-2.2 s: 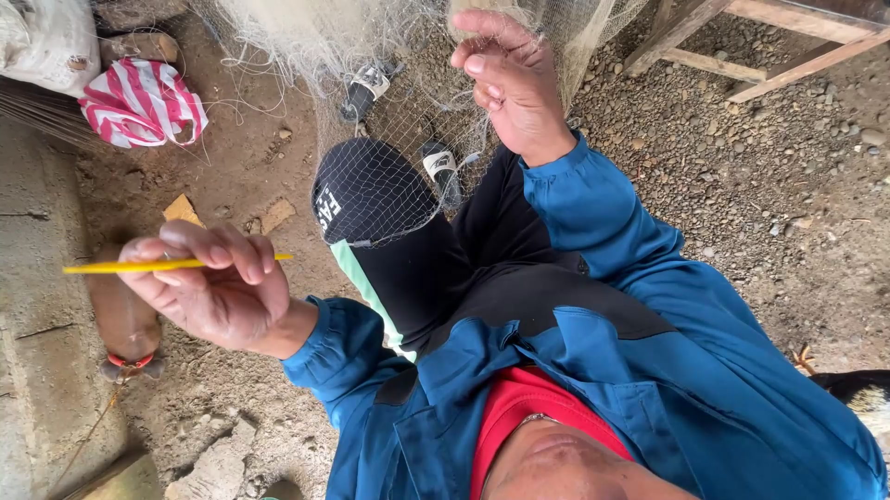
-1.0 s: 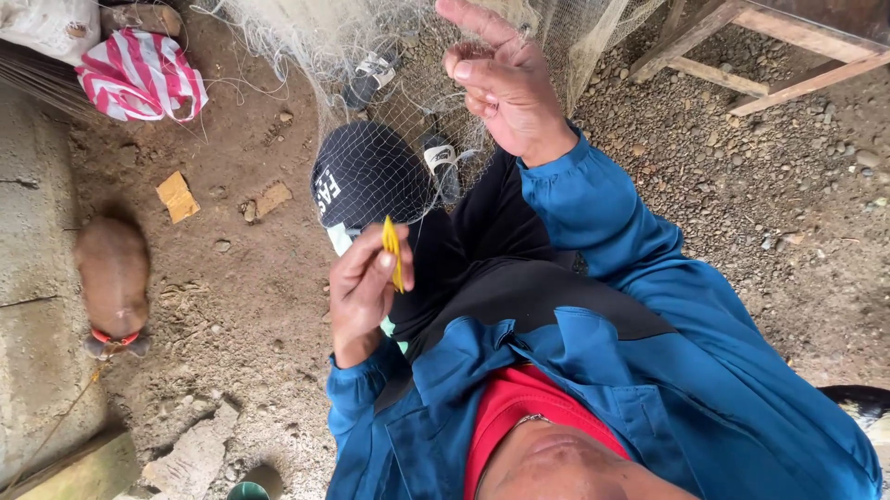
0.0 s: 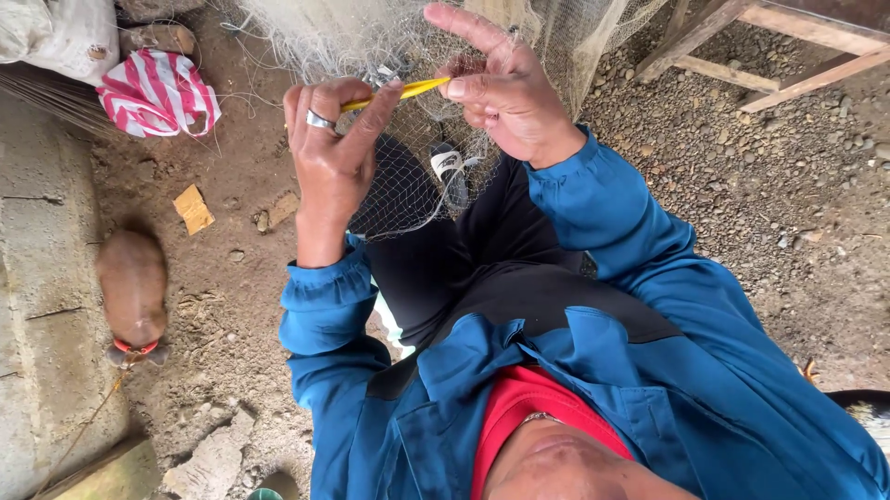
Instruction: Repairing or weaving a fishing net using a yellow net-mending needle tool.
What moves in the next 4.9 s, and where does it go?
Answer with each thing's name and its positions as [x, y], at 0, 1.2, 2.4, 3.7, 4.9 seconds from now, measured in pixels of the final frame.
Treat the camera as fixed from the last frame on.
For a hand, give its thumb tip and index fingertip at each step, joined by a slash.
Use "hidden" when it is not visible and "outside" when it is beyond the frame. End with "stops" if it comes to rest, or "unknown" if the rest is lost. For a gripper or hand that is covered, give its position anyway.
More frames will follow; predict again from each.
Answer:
yellow net-mending needle: [373, 99] [389, 75] [332, 64] [355, 265] [421, 260]
left hand: [371, 95]/[392, 80] [446, 82]/[450, 56] [397, 55]/[415, 59] [343, 261]/[348, 230] [412, 267]/[431, 188]
right hand: [447, 88]/[435, 11] [431, 90]/[438, 5] [452, 64]/[434, 10] [437, 87]/[420, 20] [457, 96]/[435, 34]

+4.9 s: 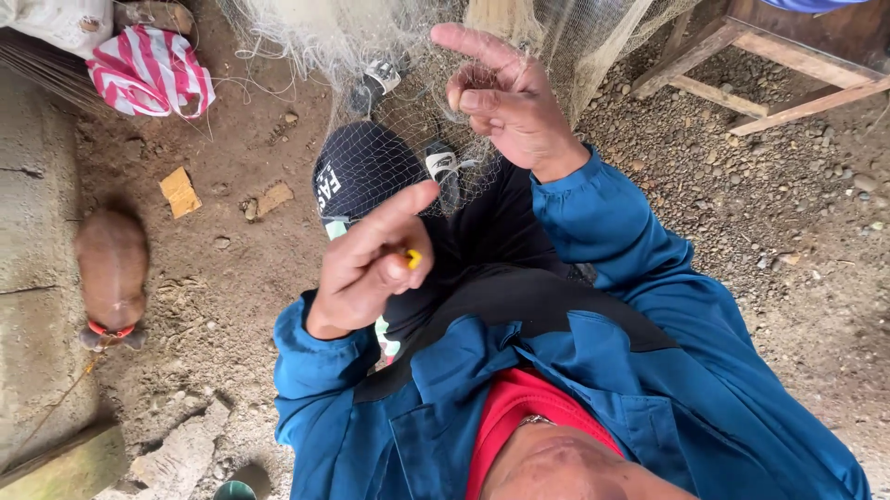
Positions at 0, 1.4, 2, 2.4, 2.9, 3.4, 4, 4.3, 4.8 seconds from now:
yellow net-mending needle: [412, 258] [478, 248] [480, 241] [458, 177] [468, 94] [475, 86] [466, 86] [488, 86] [476, 188]
white mesh fishing net: [414, 86] [419, 86] [422, 84] [428, 82] [429, 78] [431, 75] [417, 72] [422, 64] [418, 80]
left hand: [402, 264]/[426, 187] [485, 258]/[497, 203] [489, 251]/[507, 201] [432, 201]/[451, 154] [453, 108]/[459, 82] [467, 103]/[463, 80] [482, 67]/[488, 46] [517, 68]/[509, 72] [461, 213]/[457, 210]
right hand: [458, 97]/[440, 33] [506, 46]/[497, 45] [508, 44]/[503, 44] [519, 46]/[513, 47] [522, 51]/[512, 53] [521, 52]/[509, 52] [496, 68]/[484, 67] [513, 62]/[495, 58] [500, 51]/[499, 51]

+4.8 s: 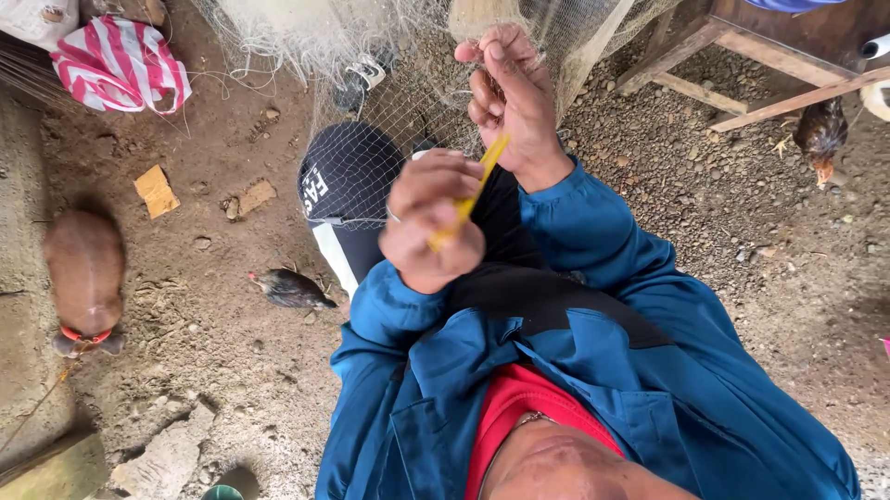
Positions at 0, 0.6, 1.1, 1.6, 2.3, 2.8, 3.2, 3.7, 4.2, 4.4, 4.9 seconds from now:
yellow net-mending needle: [470, 194] [461, 49] [297, 144] [119, 270] [124, 257] [135, 245] [251, 238] [321, 263] [337, 87] [388, 70] [396, 69]
white mesh fishing net: [406, 81] [391, 60] [419, 79] [419, 83] [410, 86] [406, 84] [403, 81] [368, 86] [387, 83] [404, 85] [418, 86]
left hand: [455, 221]/[451, 218] [471, 64]/[448, 16] [227, 119]/[234, 130] [16, 360]/[84, 305] [21, 319]/[102, 275] [46, 283]/[26, 235] [257, 220]/[274, 230] [357, 266]/[357, 259] [334, 115]/[336, 63] [385, 87]/[380, 60] [403, 75]/[394, 49]
right hand: [490, 51]/[489, 51] [493, 55]/[481, 49] [491, 55]/[483, 54] [495, 54]/[487, 55] [470, 86]/[477, 63] [475, 81]/[482, 37] [474, 71]/[476, 26] [429, 87]/[421, 93] [493, 40]/[479, 49] [491, 44]/[482, 54] [497, 50]/[482, 58]

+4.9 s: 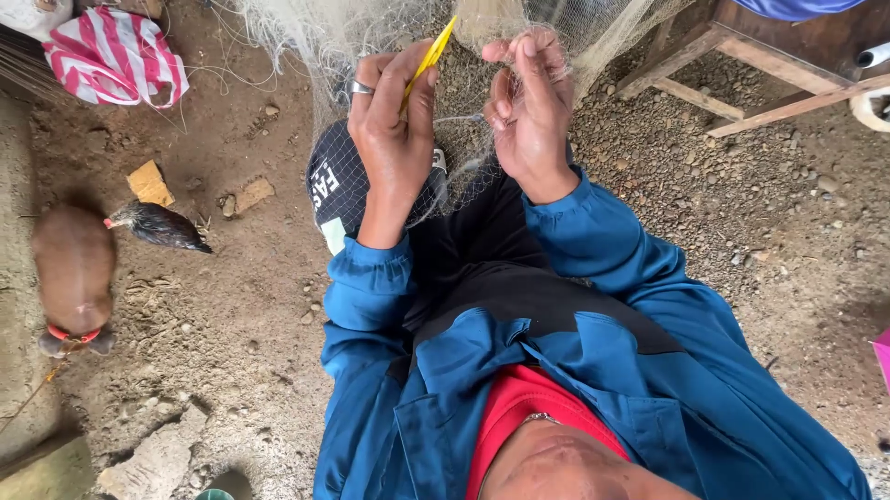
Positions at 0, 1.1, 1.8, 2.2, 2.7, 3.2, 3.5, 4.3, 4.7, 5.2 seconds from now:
yellow net-mending needle: [426, 65] [310, 255] [411, 237] [433, 244] [478, 247] [481, 259] [473, 247] [470, 258] [483, 264] [502, 267]
white mesh fishing net: [445, 83] [420, 81] [410, 84] [414, 86] [416, 90] [411, 85] [404, 84] [408, 78] [414, 81] [422, 77]
left hand: [431, 72]/[426, 45] [288, 252]/[296, 247] [402, 235]/[419, 226] [426, 240]/[442, 233] [468, 251]/[484, 244] [474, 264]/[495, 255] [466, 249]/[485, 239] [463, 260]/[480, 252] [476, 266]/[492, 258] [496, 271]/[511, 259]
right hand: [527, 49]/[511, 57] [516, 37]/[505, 39] [500, 54]/[501, 59] [483, 53]/[477, 45] [470, 72]/[467, 64] [484, 55]/[434, 103] [491, 21]/[472, 28] [479, 38]/[461, 11] [482, 54]/[459, 19] [473, 74]/[450, 14]

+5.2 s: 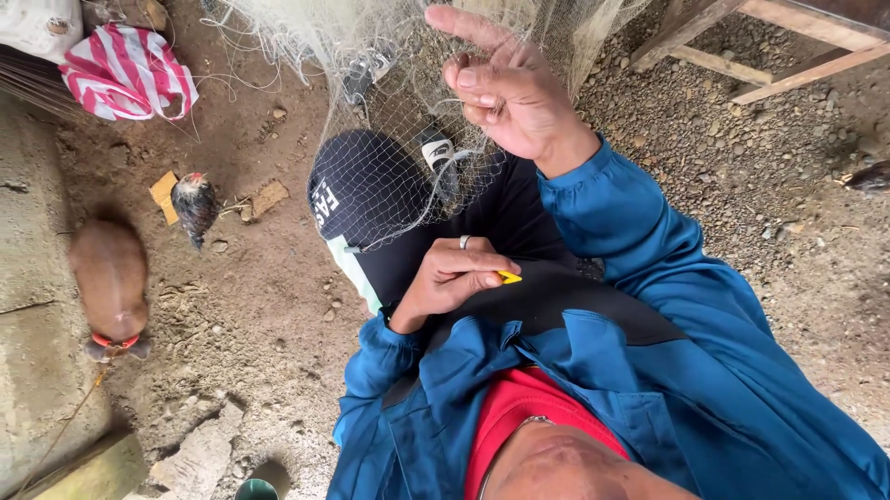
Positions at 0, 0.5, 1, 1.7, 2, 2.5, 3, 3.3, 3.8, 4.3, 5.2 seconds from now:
yellow net-mending needle: [506, 276] [392, 95] [360, 95] [369, 80] [409, 81] [438, 66] [512, 89] [433, 67] [335, 46] [409, 141] [531, 303]
white mesh fishing net: [410, 86] [420, 73] [424, 60] [426, 60] [420, 57] [415, 28] [393, 18] [419, 27] [422, 33] [402, 54] [402, 80]
left hand: [499, 281]/[515, 267] [371, 93]/[387, 80] [361, 84]/[392, 59] [384, 75]/[411, 53] [402, 73]/[406, 69] [466, 82]/[456, 74] [536, 80]/[537, 88] [409, 62]/[435, 46] [416, 36]/[409, 62] [483, 146]/[484, 144] [524, 307]/[536, 298]
right hand: [461, 81]/[436, 16] [455, 76]/outside [447, 72]/outside [445, 87]/outside [441, 92]/[427, 6] [435, 84]/outside [456, 67]/outside [452, 55]/outside [464, 52]/outside [451, 65]/outside [453, 86]/[439, 0]

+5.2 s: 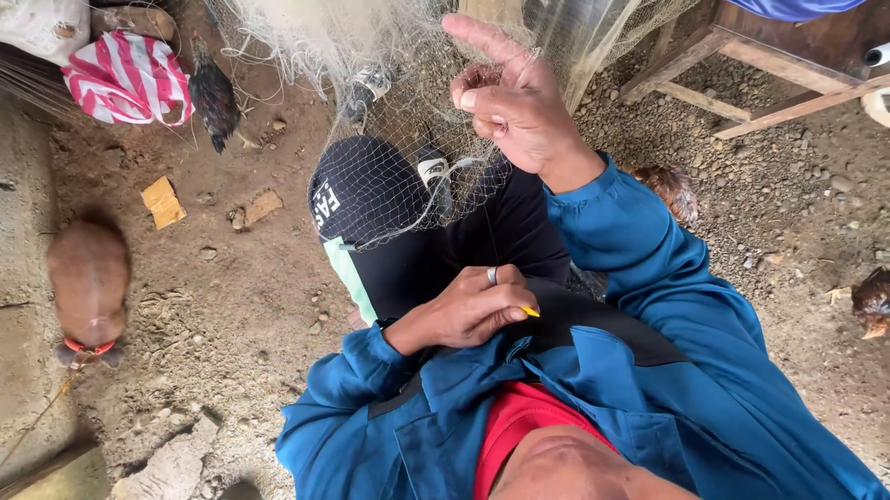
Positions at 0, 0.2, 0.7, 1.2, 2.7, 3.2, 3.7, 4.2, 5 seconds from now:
yellow net-mending needle: [527, 310] [532, 302] [560, 315] [552, 321] [554, 343] [558, 352] [567, 340] [447, 127] [444, 122]
white mesh fishing net: [412, 92] [410, 95] [421, 119] [440, 137] [428, 159] [426, 166] [443, 164] [483, 145] [484, 149]
left hand: [520, 312]/[532, 305] [525, 306]/[537, 303] [553, 319]/[567, 315] [548, 324]/[566, 316] [547, 345]/[566, 337] [551, 354]/[570, 346] [551, 344]/[584, 332] [455, 116]/[468, 96] [455, 113]/[454, 96]
right hand: [460, 99]/[450, 21] [460, 105]/[450, 24] [477, 115]/[465, 84] [516, 86]/[516, 89] [519, 95]/[518, 109] [492, 113]/[484, 107] [499, 115]/[515, 120] [525, 88]/[530, 92] [522, 94]/[518, 72]

